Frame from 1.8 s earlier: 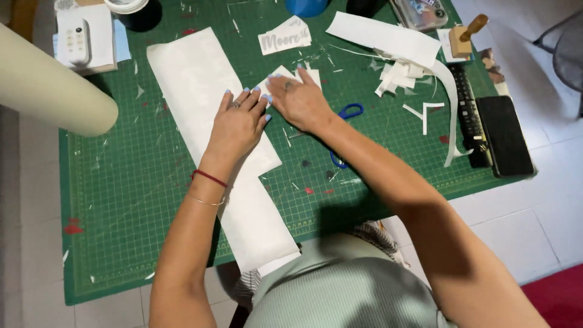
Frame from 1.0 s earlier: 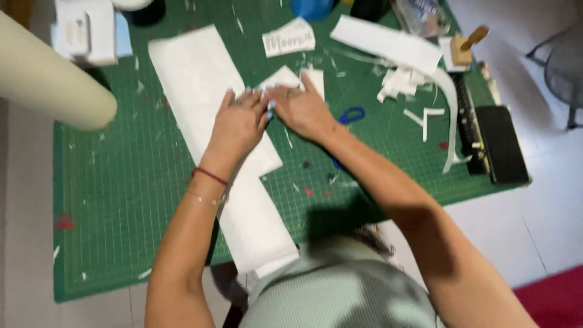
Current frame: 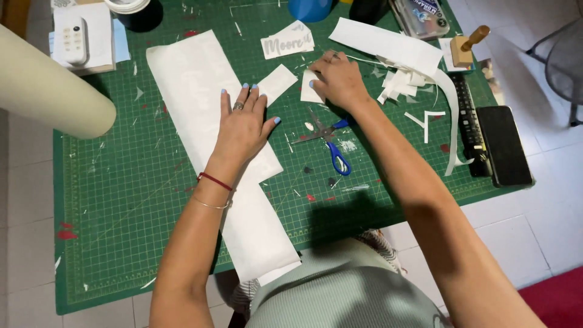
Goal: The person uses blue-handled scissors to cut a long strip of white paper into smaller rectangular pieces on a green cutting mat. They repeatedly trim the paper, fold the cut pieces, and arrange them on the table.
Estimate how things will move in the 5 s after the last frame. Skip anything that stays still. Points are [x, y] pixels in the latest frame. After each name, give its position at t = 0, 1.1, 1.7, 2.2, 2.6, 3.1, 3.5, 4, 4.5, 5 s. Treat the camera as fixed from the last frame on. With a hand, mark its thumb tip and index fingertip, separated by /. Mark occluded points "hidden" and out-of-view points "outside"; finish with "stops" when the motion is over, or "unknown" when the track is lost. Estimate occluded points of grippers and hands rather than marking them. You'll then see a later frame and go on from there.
blue-handled scissors: [328, 135] [328, 135] [328, 135] [328, 135] [328, 135] [328, 135] [328, 135] [328, 135] [330, 143] [351, 152]
small white paper piece: [312, 87] [295, 86] [296, 82] [297, 78] [303, 76] [306, 75] [302, 73] [285, 88] [279, 122] [279, 122]
left hand: [278, 118]/[264, 98] [277, 120]/[276, 101] [277, 120]/[276, 102] [275, 88]/[282, 76] [275, 91]/[281, 73] [277, 96]/[280, 68] [274, 98]/[278, 69] [211, 108]/[207, 82] [245, 251]/[246, 225] [225, 270]/[273, 250]
right hand: [312, 82]/[311, 69] [287, 101]/[275, 74] [300, 86]/[286, 54] [302, 91]/[290, 62] [301, 93]/[291, 69] [288, 98]/[280, 87] [289, 99]/[279, 88] [305, 82]/[293, 74] [351, 159]/[347, 135] [377, 159]/[379, 153]

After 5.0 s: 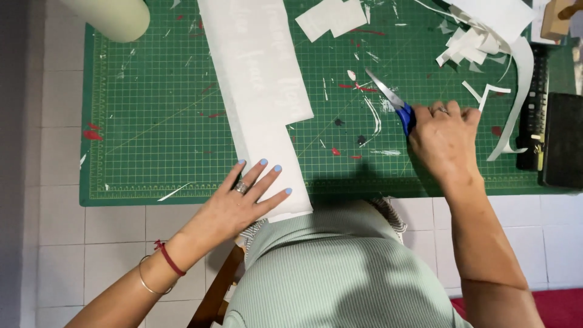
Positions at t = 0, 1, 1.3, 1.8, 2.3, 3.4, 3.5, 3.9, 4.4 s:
blue-handled scissors: [397, 104] [355, 162] [342, 171] [330, 174] [321, 166] [330, 176] [326, 175] [321, 170] [321, 166]
long white paper strip: [258, 84] [261, 87] [262, 87] [267, 90] [270, 98] [275, 104] stops
left hand: [237, 200]/[288, 191] [270, 200]/[283, 184] [271, 201]/[285, 183] [272, 212]/[288, 189] [284, 225]/[299, 205] [285, 189]/[293, 175] stops
right hand: [418, 124]/[422, 119] [375, 187]/[362, 175] [351, 196]/[346, 183] [345, 195]/[334, 185] [334, 187]/[323, 178] [344, 199]/[330, 188] [340, 200]/[327, 188] [331, 195]/[320, 183] [333, 192]/[322, 178]

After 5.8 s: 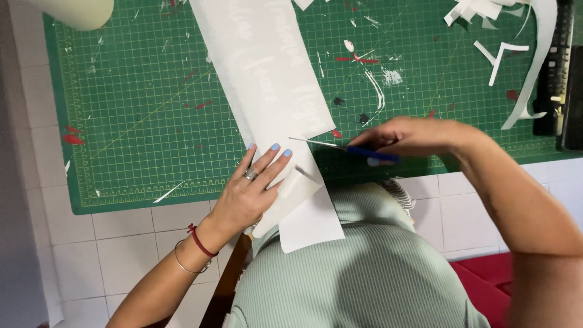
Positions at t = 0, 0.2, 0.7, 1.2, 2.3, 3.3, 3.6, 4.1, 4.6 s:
blue-handled scissors: [346, 149] [350, 146] [351, 138] [338, 173] [323, 170] stops
left hand: [283, 189]/[290, 179] [280, 189]/[298, 174] [279, 187]/[300, 174] [280, 184]/[288, 176] [284, 190]/[286, 171] [293, 198]/[288, 162] [296, 200]/[291, 165] [297, 197]/[291, 163] [290, 193]/[290, 161]
right hand: [372, 161]/[346, 152] [374, 149]/[347, 146] [379, 137]/[351, 137] [356, 192]/[340, 186] [336, 191]/[319, 188] [330, 202]/[319, 187] [330, 201]/[318, 181] [327, 198]/[316, 180] [325, 196]/[313, 178]

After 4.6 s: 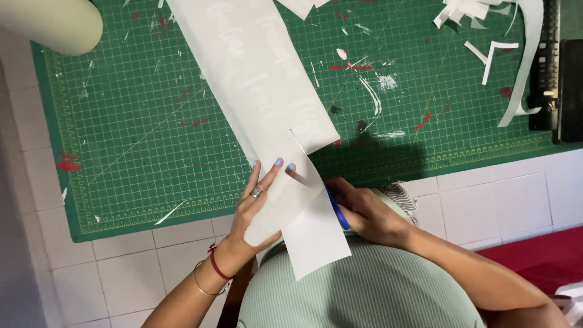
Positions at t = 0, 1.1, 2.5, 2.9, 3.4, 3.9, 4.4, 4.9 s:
blue-handled scissors: [324, 184] [317, 172] [307, 150] [307, 150] [317, 165] [379, 174] [345, 146] [348, 147]
long white paper strip: [264, 111] [262, 111] [277, 121] [276, 120] [269, 120] [244, 113] stops
left hand: [292, 208]/[291, 176] [281, 210]/[293, 174] [297, 227]/[293, 191] [294, 225]/[291, 188] [286, 221]/[283, 186] [105, 206]/[127, 165] [272, 185]/[268, 151] [271, 165]/[270, 156]
right hand: [328, 209]/[314, 189] [326, 195]/[311, 178] [315, 167]/[305, 156] [313, 166]/[304, 158] [332, 184]/[320, 185] [403, 189]/[383, 185] [366, 146]/[350, 160] [365, 157]/[358, 163]

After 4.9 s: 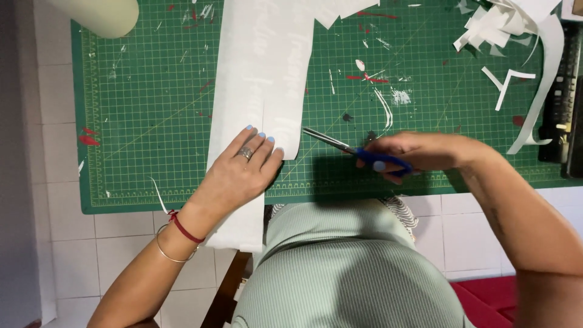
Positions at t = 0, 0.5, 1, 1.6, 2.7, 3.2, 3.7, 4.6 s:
blue-handled scissors: [356, 152] [347, 130] [335, 124] [326, 124] [363, 141] [408, 128] [465, 139] [465, 139]
long white paper strip: [257, 108] [259, 107] [259, 109] [258, 109] [259, 98] [272, 113] stops
white paper rectangle: hidden hidden hidden hidden [293, 147] [306, 132] [359, 121] [360, 96]
left hand: [280, 160]/[280, 152] [277, 165]/[279, 163] [275, 166]/[282, 163] [277, 170]/[280, 167] [275, 168]/[278, 165] [273, 126]/[287, 128] [321, 101]/[340, 82] [342, 91]/[339, 92]
right hand: [372, 164]/[365, 169] [368, 142]/[362, 148] [355, 132]/[348, 140] [344, 134]/[340, 139] [387, 146]/[375, 151] [434, 143]/[434, 116] [372, 125]/[365, 118] [409, 108]/[386, 113]

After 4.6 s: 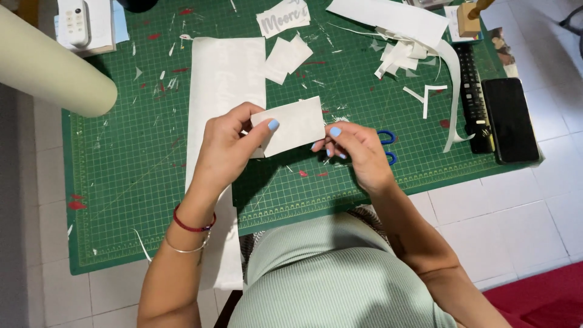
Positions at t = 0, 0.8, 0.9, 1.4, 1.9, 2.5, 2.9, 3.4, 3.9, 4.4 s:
white paper rectangle: [290, 127] [303, 125] [303, 124] [323, 164] [319, 166] [322, 191] [302, 173] [314, 165] [320, 183] [319, 179]
left hand: [272, 125]/[271, 126] [269, 115]/[280, 134] [272, 111]/[283, 132] [308, 146]/[309, 156] [300, 145]/[302, 158] [313, 167]/[304, 177] [286, 149]/[281, 158] [305, 148]/[298, 154] [322, 158]/[307, 167] [312, 149]/[305, 163]
right hand: [331, 129]/[317, 137] [328, 132]/[325, 138] [328, 133]/[325, 140] [324, 144]/[325, 148] [339, 154]/[343, 160] [320, 180]/[333, 189] [333, 187]/[323, 159] [314, 190]/[312, 194] [318, 173]/[327, 179] [328, 185]/[318, 152]

